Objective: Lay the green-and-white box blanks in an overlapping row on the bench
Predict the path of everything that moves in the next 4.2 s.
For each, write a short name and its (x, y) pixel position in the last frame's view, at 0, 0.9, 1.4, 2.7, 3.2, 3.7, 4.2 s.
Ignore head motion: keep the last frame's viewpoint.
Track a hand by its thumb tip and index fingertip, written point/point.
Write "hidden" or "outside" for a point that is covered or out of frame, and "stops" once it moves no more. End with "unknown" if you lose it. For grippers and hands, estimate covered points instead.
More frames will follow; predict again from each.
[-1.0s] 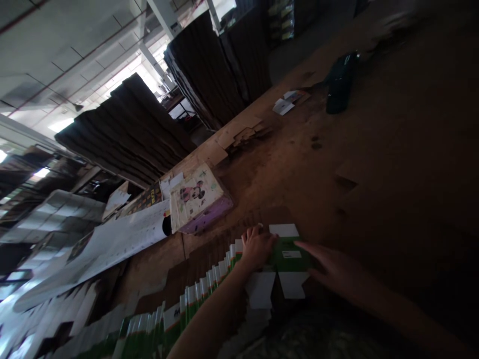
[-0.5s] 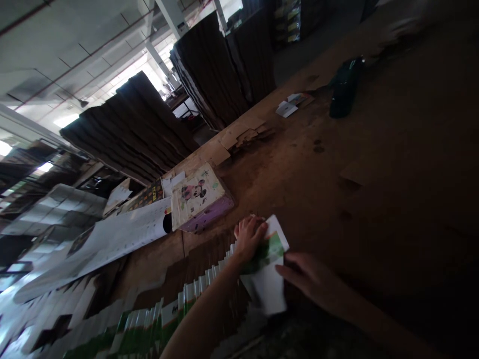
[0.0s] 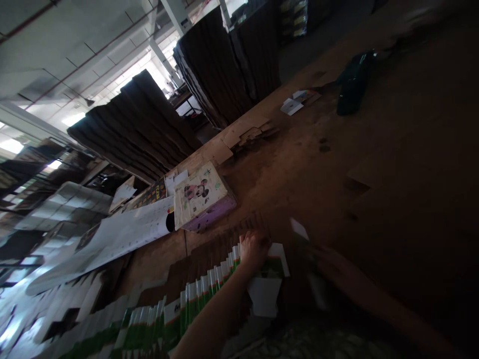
green-and-white box blank: hidden (288, 264) (269, 263) hidden hidden hidden hidden
green-and-white box blank: hidden hidden (325, 254) (271, 265) hidden hidden hidden
green-and-white box blank: hidden hidden hidden (328, 263) (286, 262) stops
left hand: (268, 241)/(270, 243) (281, 240)/(273, 223) (271, 238)/(272, 238) (272, 238)/(272, 238) (283, 244)/(275, 235) (281, 246)/(277, 235) (279, 246)/(274, 232)

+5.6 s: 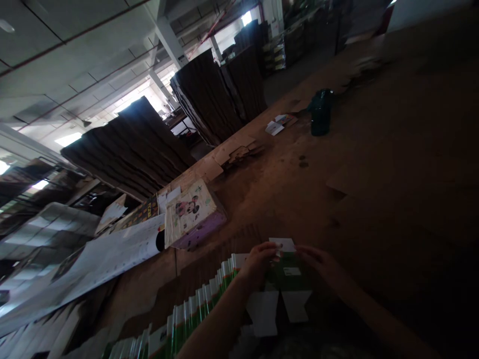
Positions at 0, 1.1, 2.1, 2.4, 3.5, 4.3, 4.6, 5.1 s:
green-and-white box blank: (284, 277) (280, 277) (268, 283) hidden hidden hidden hidden hidden
green-and-white box blank: hidden hidden (294, 274) (284, 279) (266, 273) hidden hidden hidden
green-and-white box blank: hidden hidden hidden hidden hidden (282, 280) (281, 280) (277, 270)
left hand: (279, 250)/(280, 247) (272, 256)/(275, 254) (262, 252)/(265, 254) (265, 255)/(267, 257) (262, 242)/(259, 235) (261, 256)/(264, 256) (275, 267)/(269, 245) (261, 243)/(259, 233)
right hand: (296, 250)/(287, 251) (356, 278)/(340, 256) (302, 273)/(295, 258) (286, 290)/(283, 267) (280, 274)/(285, 290) (289, 294)/(284, 271) (298, 288)/(287, 268) (287, 269)/(286, 275)

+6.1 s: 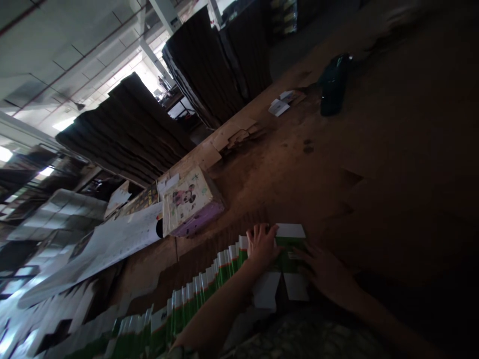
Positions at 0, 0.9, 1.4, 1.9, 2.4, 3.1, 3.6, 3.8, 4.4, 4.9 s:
green-and-white box blank: (286, 260) (271, 263) hidden hidden hidden hidden hidden hidden hidden hidden
green-and-white box blank: hidden (331, 257) (288, 262) (289, 263) (270, 265) hidden hidden hidden hidden hidden
green-and-white box blank: hidden hidden hidden hidden (327, 256) (299, 259) (288, 266) (287, 265) (273, 264) hidden
left hand: (282, 246)/(277, 227) (269, 236)/(271, 234) (271, 242)/(270, 229) (284, 245)/(280, 238) (268, 238)/(268, 238) (267, 241)/(267, 240) (266, 241)/(267, 242) (283, 254)/(275, 232) (268, 228)/(265, 225) (269, 241)/(269, 244)
right hand: (302, 265)/(294, 250) (357, 245)/(359, 234) (290, 273)/(287, 252) (349, 261)/(333, 237) (351, 243)/(352, 231) (306, 251)/(300, 245) (306, 254)/(312, 260) (312, 252)/(312, 254) (288, 263)/(299, 285) (306, 271)/(296, 253)

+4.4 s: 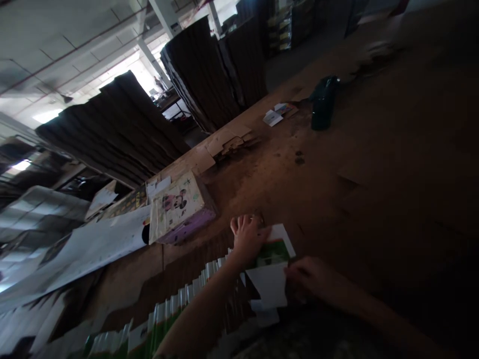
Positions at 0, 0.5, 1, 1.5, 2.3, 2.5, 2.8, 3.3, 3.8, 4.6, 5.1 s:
green-and-white box blank: hidden (289, 262) (286, 262) (271, 264) hidden hidden hidden hidden hidden hidden hidden
green-and-white box blank: hidden hidden hidden hidden (288, 262) (290, 263) (278, 254) (274, 265) hidden hidden hidden
green-and-white box blank: hidden hidden hidden hidden hidden hidden hidden (317, 256) (292, 262) (275, 263) hidden
green-and-white box blank: hidden hidden hidden hidden hidden hidden hidden hidden hidden (332, 255) (295, 260)
left hand: (267, 227)/(264, 224) (266, 240)/(266, 242) (279, 249)/(274, 232) (267, 235)/(265, 233) (281, 249)/(275, 229) (281, 250)/(276, 231) (267, 223)/(266, 217) (272, 237)/(273, 238) (288, 249)/(281, 228) (276, 236)/(275, 238) (277, 236)/(276, 239)
right hand: (285, 262)/(293, 284) (299, 271)/(292, 253) (347, 269)/(331, 245) (313, 263)/(314, 264) (312, 270)/(300, 255) (353, 265)/(335, 242) (285, 254)/(285, 269) (328, 247)/(320, 243) (318, 270)/(307, 253) (357, 241)/(356, 238) (300, 271)/(294, 251)

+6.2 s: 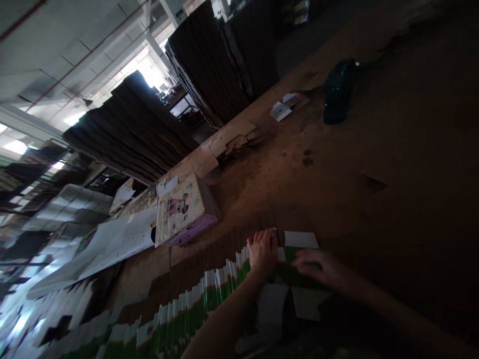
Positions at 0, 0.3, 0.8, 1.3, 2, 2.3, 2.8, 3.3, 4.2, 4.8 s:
green-and-white box blank: (295, 272) (295, 262) (296, 277) (301, 259) hidden hidden hidden hidden hidden hidden
green-and-white box blank: hidden hidden hidden hidden (301, 270) (299, 269) (290, 265) (286, 274) hidden hidden
green-and-white box blank: hidden hidden hidden hidden hidden hidden hidden (340, 267) (306, 268) (303, 267)
left hand: (272, 239)/(275, 233) (270, 242)/(274, 234) (284, 250)/(280, 233) (274, 231)/(275, 221) (280, 244)/(281, 247) (296, 253)/(286, 237) (278, 228)/(274, 219) (282, 240)/(281, 244) (296, 248)/(291, 233) (295, 249)/(289, 231)
right hand: (298, 255)/(293, 254) (293, 179)/(304, 172) (312, 300)/(296, 282) (315, 279)/(314, 280) (311, 285)/(302, 260) (318, 277)/(307, 260) (307, 267)/(304, 279) (354, 255)/(340, 247) (370, 269)/(358, 255) (326, 262)/(330, 267)

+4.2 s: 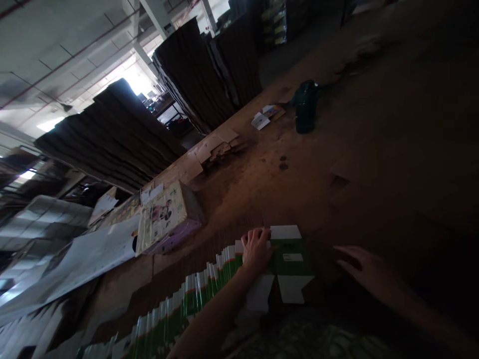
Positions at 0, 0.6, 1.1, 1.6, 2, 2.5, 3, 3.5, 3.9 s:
green-and-white box blank: (283, 263) (281, 262) (284, 250) (264, 263) hidden hidden hidden hidden hidden
green-and-white box blank: hidden hidden hidden (320, 250) (281, 258) (279, 259) (277, 260) (261, 264) hidden
left hand: (274, 245)/(270, 232) (273, 246)/(268, 230) (263, 226)/(261, 216) (260, 235)/(260, 238) (260, 236)/(260, 239) (259, 237)/(258, 240) (273, 251)/(269, 230) (258, 237)/(257, 232) (254, 239)/(256, 242)
right hand: (335, 258)/(327, 247) (301, 255)/(305, 260) (295, 256)/(290, 254) (318, 240)/(314, 239) (287, 270)/(282, 250) (284, 276)/(280, 253) (334, 260)/(318, 237) (303, 257)/(306, 253) (285, 268)/(279, 250)

